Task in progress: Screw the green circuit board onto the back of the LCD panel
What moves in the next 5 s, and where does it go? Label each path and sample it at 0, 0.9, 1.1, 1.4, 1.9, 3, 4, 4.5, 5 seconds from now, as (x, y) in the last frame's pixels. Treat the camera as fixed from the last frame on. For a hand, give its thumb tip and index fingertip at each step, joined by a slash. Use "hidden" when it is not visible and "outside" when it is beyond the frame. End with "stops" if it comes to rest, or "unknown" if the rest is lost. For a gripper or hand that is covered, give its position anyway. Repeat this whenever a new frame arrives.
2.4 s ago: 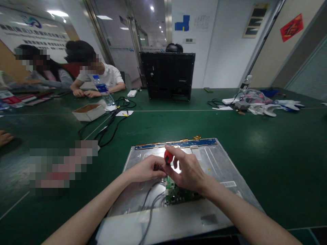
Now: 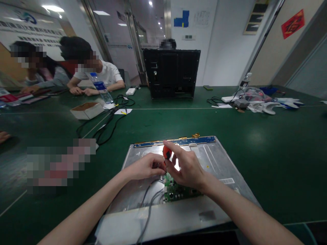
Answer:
red-handled screwdriver: (167, 154) (167, 155) (168, 156) (168, 155) (168, 156) (169, 152) (170, 149) (171, 147) (170, 150)
left hand: (165, 173)/(160, 175) (165, 174)/(161, 176) (165, 173)/(162, 174) (165, 173)/(161, 174) (165, 174)/(162, 175) (165, 174)/(164, 175) (169, 166)/(167, 168) (168, 169)/(168, 169) (168, 169)/(168, 170)
right hand: (169, 163)/(165, 143) (168, 163)/(165, 144) (166, 163)/(165, 146) (166, 164)/(165, 145) (166, 164)/(165, 146) (169, 155)/(166, 149) (165, 153)/(169, 149) (171, 151)/(170, 148) (170, 155)/(168, 147)

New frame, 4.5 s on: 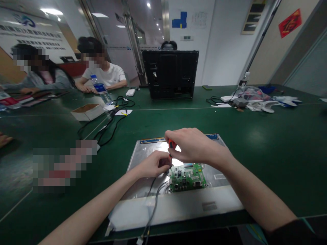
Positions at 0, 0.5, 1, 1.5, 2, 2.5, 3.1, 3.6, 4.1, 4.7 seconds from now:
right hand: (171, 149)/(171, 147) (170, 154)/(168, 146) (170, 151)/(172, 145) (175, 151)/(171, 145) (167, 151)/(172, 147) (174, 151)/(171, 144) (165, 154)/(171, 147) (171, 152)/(168, 148) (164, 153)/(169, 146) (164, 152)/(167, 147)

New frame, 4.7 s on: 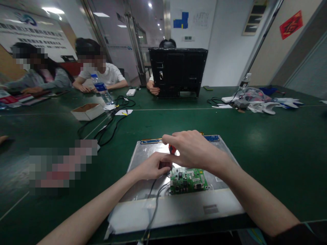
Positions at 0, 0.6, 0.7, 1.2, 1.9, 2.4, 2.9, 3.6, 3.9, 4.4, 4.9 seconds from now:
right hand: (165, 154)/(168, 148) (164, 151)/(171, 149) (168, 150)/(169, 148) (171, 150)/(171, 147) (168, 155)/(171, 149) (166, 154)/(169, 148) (164, 153)/(167, 148) (167, 152)/(168, 147) (170, 150)/(170, 146) stops

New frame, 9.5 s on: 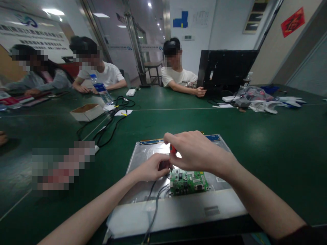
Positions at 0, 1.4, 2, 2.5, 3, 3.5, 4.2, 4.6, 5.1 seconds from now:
right hand: (171, 154)/(170, 148) (167, 154)/(169, 148) (164, 152)/(172, 148) (168, 151)/(172, 148) (168, 153)/(169, 149) (163, 157)/(169, 152) (166, 155)/(167, 149) (169, 155)/(168, 150) (169, 153)/(168, 148)

